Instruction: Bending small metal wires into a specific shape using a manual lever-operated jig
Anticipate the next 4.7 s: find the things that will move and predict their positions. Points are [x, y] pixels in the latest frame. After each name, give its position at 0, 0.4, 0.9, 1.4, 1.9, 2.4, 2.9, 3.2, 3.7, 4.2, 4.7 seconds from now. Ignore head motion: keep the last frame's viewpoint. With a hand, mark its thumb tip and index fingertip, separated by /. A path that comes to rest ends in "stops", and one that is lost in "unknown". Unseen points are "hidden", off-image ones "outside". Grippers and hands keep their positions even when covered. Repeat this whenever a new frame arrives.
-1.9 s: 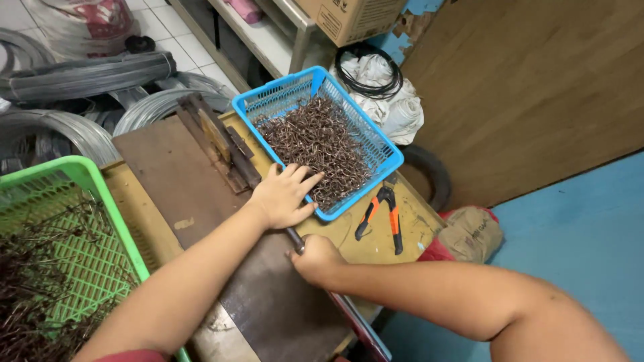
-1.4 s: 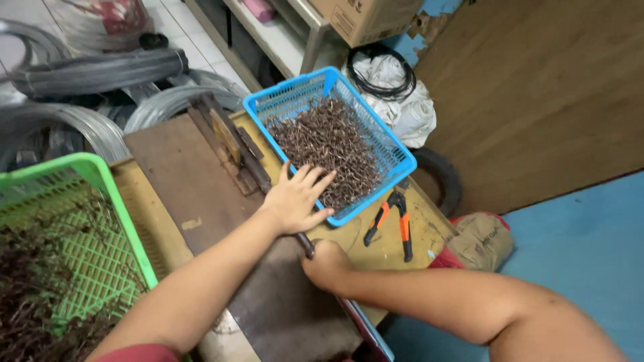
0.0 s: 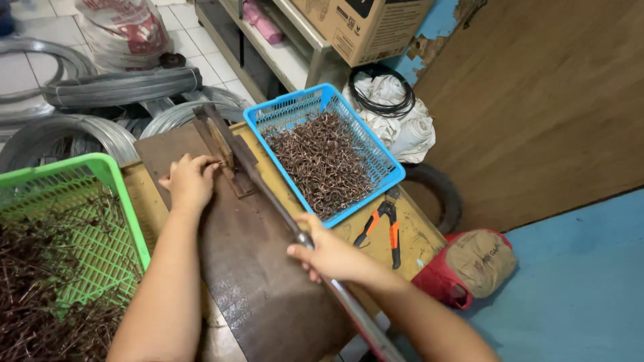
long steel jig lever: [286, 216] [285, 202] [285, 228] [285, 227] [285, 229] [285, 231] [287, 229] [287, 231] [286, 229] stops
small copper wire loop: [220, 163] [230, 178] [172, 193] [232, 153] hidden hidden hidden hidden hidden hidden hidden
left hand: [216, 165]/[217, 162] [224, 180]/[226, 178] [162, 199]/[161, 195] [236, 159]/[231, 137] [173, 192]/[173, 187] [125, 265]/[93, 242] [150, 318]/[128, 290] [139, 307]/[136, 299] [98, 236]/[98, 240] [107, 249]/[108, 239] [109, 250]/[107, 244]
right hand: [292, 250]/[296, 223] [291, 233]/[290, 202] [289, 254]/[294, 233] [288, 252]/[294, 233] [289, 255]/[293, 233] [287, 258]/[287, 220] stops

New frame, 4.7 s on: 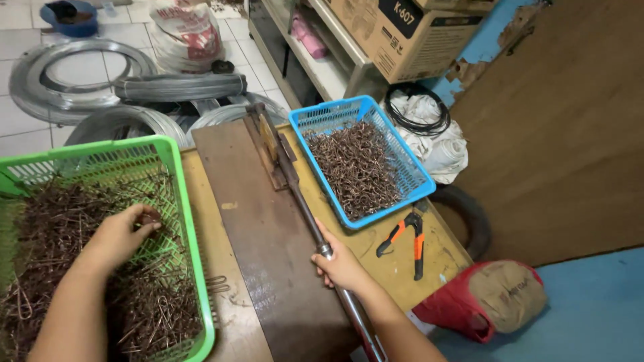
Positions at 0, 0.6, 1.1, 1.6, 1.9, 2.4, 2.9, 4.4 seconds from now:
long steel jig lever: [313, 225] [314, 226] [316, 225] [316, 200] [316, 204] [315, 208] [315, 217] [312, 226]
small copper wire loop: [156, 221] [154, 206] [217, 180] [256, 161] [257, 161] [266, 157] [264, 159] [267, 154]
left hand: [158, 226]/[156, 220] [154, 210]/[140, 195] [215, 178]/[205, 173] [246, 158]/[238, 161] [251, 157]/[244, 160] [262, 151]/[253, 154] [259, 153]/[255, 156] [345, 200]/[343, 168]
right hand: [314, 258]/[316, 218] [315, 258]/[317, 217] [316, 258]/[318, 221] [319, 234]/[320, 198] [319, 236]/[319, 198] [317, 240]/[318, 203] [315, 249]/[317, 215] [310, 250]/[316, 217]

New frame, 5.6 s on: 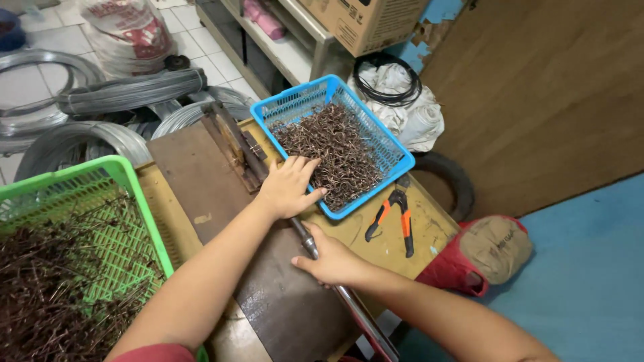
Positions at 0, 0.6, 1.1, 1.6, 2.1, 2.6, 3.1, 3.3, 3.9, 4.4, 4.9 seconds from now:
long steel jig lever: [299, 226] [299, 227] [301, 230] [302, 232] [301, 231] [294, 224] [295, 226] [296, 225] [296, 202] [299, 224] [300, 223]
small copper wire loop: [233, 161] [233, 161] [233, 161] [233, 161] [233, 161] [233, 161] [235, 161] [236, 166] [246, 185] [208, 216] hidden
left hand: [325, 192]/[318, 161] [327, 193]/[320, 164] [330, 195]/[322, 162] [326, 194]/[322, 155] [325, 191]/[317, 158] [222, 160]/[208, 148] [231, 162]/[228, 162] [230, 168]/[225, 164] [239, 183]/[237, 178] [196, 200]/[195, 204] [190, 154]/[192, 143]
right hand: [292, 264]/[298, 227] [298, 254]/[312, 253] [301, 255]/[312, 254] [309, 262]/[312, 256] [309, 251]/[314, 252] [303, 253]/[312, 252] [299, 258]/[306, 228] [300, 257]/[308, 216] [303, 236]/[309, 193] [306, 258]/[308, 226] [308, 255]/[308, 228]

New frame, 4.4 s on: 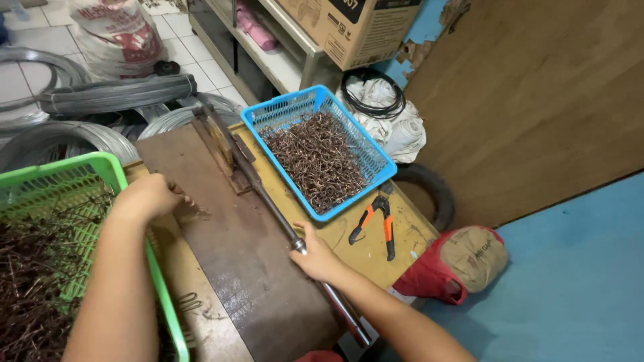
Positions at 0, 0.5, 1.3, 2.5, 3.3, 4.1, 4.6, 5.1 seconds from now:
long steel jig lever: [284, 223] [284, 222] [284, 225] [284, 226] [284, 224] [283, 202] [282, 205] [280, 218]
small copper wire loop: hidden hidden hidden [122, 236] [154, 220] [213, 169] [228, 162] [225, 161]
left hand: [183, 197]/[181, 202] [179, 152]/[181, 142] [121, 270]/[80, 239] [122, 256]/[123, 237] [140, 236]/[142, 237] [205, 174]/[204, 174] [226, 161]/[223, 161] [227, 164]/[220, 156]
right hand: [289, 256]/[292, 225] [291, 253]/[292, 227] [287, 250]/[282, 215] [287, 248]/[283, 213] [288, 248]/[283, 213] [289, 237]/[286, 198] [288, 241]/[282, 203] [285, 249]/[280, 214]

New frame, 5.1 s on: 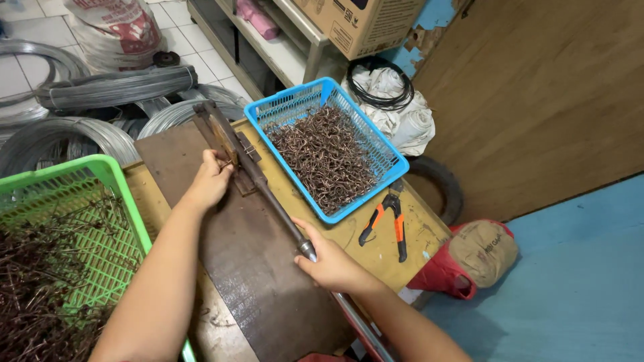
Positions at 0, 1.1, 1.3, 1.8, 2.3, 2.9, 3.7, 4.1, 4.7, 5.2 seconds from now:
left hand: [233, 166]/[225, 158] [224, 163]/[225, 160] [213, 157]/[188, 136] [321, 193]/[317, 160] [324, 195]/[321, 163] [324, 200]/[321, 167] [323, 198]/[320, 163] [322, 198]/[319, 163] [253, 169]/[244, 161] [218, 168]/[215, 159]
right hand: [297, 259]/[291, 221] [292, 264]/[288, 222] [290, 264]/[286, 219] [293, 261]/[300, 231] [296, 265]/[308, 256] [288, 259]/[307, 261] [300, 258]/[308, 259] [299, 258]/[308, 259] [296, 255]/[308, 258] [294, 256]/[299, 232]

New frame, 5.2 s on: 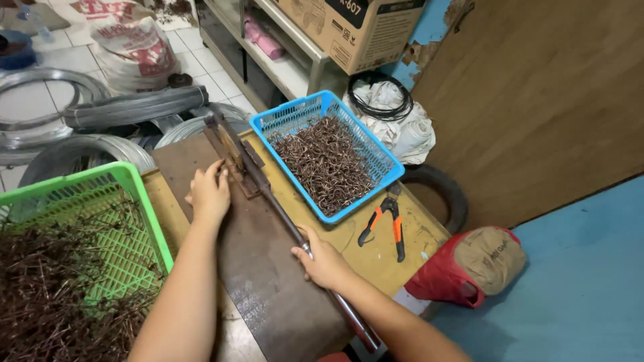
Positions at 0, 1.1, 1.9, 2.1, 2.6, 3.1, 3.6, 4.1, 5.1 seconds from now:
long steel jig lever: [291, 226] [295, 227] [293, 230] [290, 229] [293, 231] [291, 229] [293, 227] [293, 225] [293, 198]
small copper wire loop: [227, 167] [207, 196] hidden hidden hidden hidden hidden hidden hidden
small copper wire loop: hidden hidden hidden hidden hidden [153, 267] [110, 246] [105, 236] [214, 183]
left hand: [225, 172]/[222, 165] [199, 190]/[185, 192] [199, 165]/[199, 160] [189, 167]/[180, 156] [139, 276]/[122, 245] [151, 276]/[148, 270] [120, 249]/[118, 238] [96, 232]/[101, 229] [213, 187]/[208, 185]
right hand: [294, 251]/[299, 230] [297, 251]/[304, 217] [293, 252]/[289, 220] [292, 252]/[287, 219] [295, 253]/[291, 221] [294, 251]/[292, 218] [299, 249]/[295, 219] [300, 249]/[297, 217] [307, 235]/[300, 189]

